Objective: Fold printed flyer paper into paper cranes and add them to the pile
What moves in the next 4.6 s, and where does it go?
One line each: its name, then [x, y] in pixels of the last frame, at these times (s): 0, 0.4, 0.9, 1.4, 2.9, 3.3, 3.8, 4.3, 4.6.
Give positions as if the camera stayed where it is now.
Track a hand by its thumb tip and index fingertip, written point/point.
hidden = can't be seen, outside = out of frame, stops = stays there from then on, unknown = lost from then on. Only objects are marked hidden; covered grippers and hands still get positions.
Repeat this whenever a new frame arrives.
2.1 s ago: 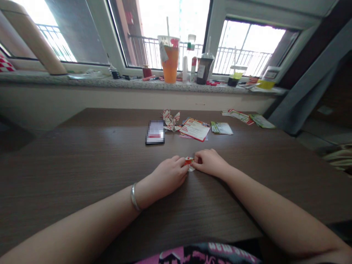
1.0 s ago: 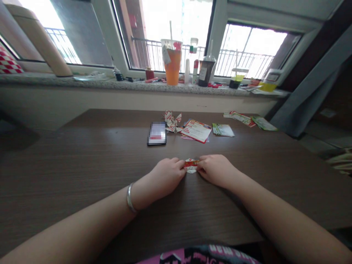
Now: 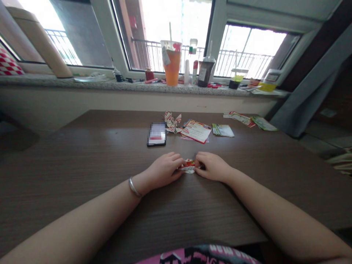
left hand: [183, 170]/[186, 168] [182, 169]/[188, 162] [182, 169]/[187, 163] [184, 165]/[186, 160] [185, 171]/[186, 170] [185, 171]/[183, 171] stops
right hand: [197, 169]/[197, 168] [194, 168]/[194, 168] [193, 169]/[190, 160] [193, 169]/[192, 160] [192, 169]/[191, 168] [191, 172]/[191, 169] [189, 172]/[189, 170] [191, 169]/[189, 170] [190, 168]/[190, 169]

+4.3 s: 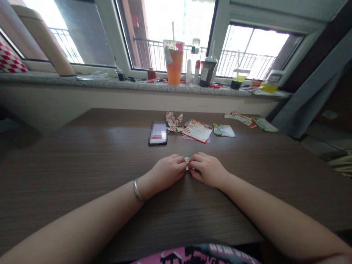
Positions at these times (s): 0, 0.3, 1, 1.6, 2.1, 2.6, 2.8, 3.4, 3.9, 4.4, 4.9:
right hand: [191, 169]/[190, 170] [190, 168]/[190, 169] [191, 166]/[195, 168] [190, 164]/[195, 167] [191, 164]/[194, 167] [191, 164]/[195, 166] [192, 165]/[194, 166] [192, 168]/[192, 170] [195, 168]/[196, 171] stops

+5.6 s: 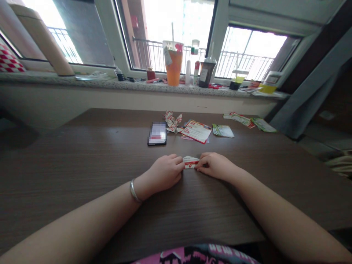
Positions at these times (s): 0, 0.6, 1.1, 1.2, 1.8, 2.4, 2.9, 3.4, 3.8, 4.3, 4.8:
left hand: [180, 171]/[182, 171] [182, 171]/[190, 168] [182, 166]/[187, 163] [184, 167]/[186, 162] [180, 167]/[188, 162] [183, 168]/[187, 165] [184, 168]/[182, 169] [182, 168]/[181, 169] [185, 167]/[181, 169] [185, 167]/[181, 169] [182, 167]/[182, 168]
right hand: [198, 168]/[196, 171] [198, 160]/[194, 161] [196, 163]/[192, 165] [196, 164]/[191, 166] [195, 166]/[188, 163] [191, 169]/[190, 168] [191, 169]/[190, 168] [190, 168]/[189, 168] [189, 167]/[190, 168] [189, 165]/[195, 168] [190, 164]/[196, 166]

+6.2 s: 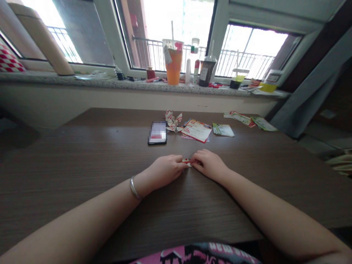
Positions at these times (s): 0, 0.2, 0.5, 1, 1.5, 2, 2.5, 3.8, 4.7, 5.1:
left hand: [183, 169]/[187, 168] [182, 169]/[188, 166] [182, 169]/[187, 167] [182, 170]/[185, 168] [181, 170]/[181, 170] [178, 170]/[178, 172] [181, 172]/[188, 168] [185, 170]/[190, 169] [184, 168]/[187, 166] [183, 169]/[189, 166]
right hand: [192, 163]/[193, 164] [195, 165]/[191, 166] [194, 167]/[193, 169] [193, 169]/[194, 170] [195, 169]/[198, 170] [197, 169]/[198, 171] [196, 166]/[196, 168] [193, 168]/[193, 166] [194, 166]/[193, 167] [194, 165]/[193, 166]

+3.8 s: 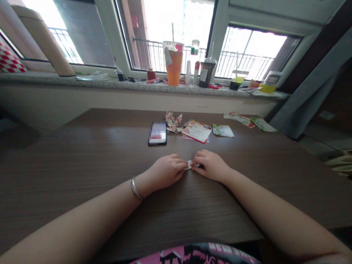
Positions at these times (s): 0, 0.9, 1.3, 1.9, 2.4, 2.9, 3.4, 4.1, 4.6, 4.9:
left hand: [185, 170]/[190, 169] [184, 169]/[187, 167] [183, 169]/[188, 167] [183, 171]/[189, 165] [183, 167]/[186, 164] [181, 166]/[185, 164] [183, 167]/[183, 166] [184, 170]/[180, 172] [183, 166]/[185, 169] [182, 166]/[186, 170]
right hand: [193, 169]/[193, 167] [194, 167]/[193, 168] [193, 166]/[193, 166] [191, 161]/[191, 163] [191, 163]/[190, 163] [192, 164]/[189, 163] [191, 167]/[191, 167] [189, 169]/[192, 170] [192, 165]/[191, 165] [194, 163]/[193, 164]

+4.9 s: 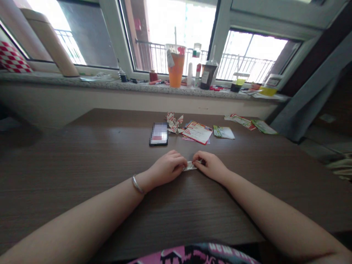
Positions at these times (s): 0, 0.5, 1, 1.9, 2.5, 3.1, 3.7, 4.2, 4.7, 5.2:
folded red and white flyer paper: [190, 166] [190, 167] [189, 168] [190, 168] [190, 168] [189, 170] [189, 170] [189, 170] [190, 171] [190, 174]
left hand: [183, 165]/[186, 169] [186, 166]/[188, 168] [187, 167]/[190, 169] [186, 171]/[190, 169] [186, 170]/[190, 169] [187, 172]/[186, 173] [188, 171]/[190, 169] [186, 170]/[185, 169] [185, 172]/[186, 171] [185, 177]/[187, 173]
right hand: [195, 163]/[193, 164] [192, 168]/[193, 169] [193, 167]/[194, 167] [191, 169]/[193, 168] [193, 171]/[194, 169] [195, 165]/[195, 166] [192, 169]/[191, 166] [192, 171]/[189, 164] [196, 171]/[190, 171] [194, 176]/[193, 174]

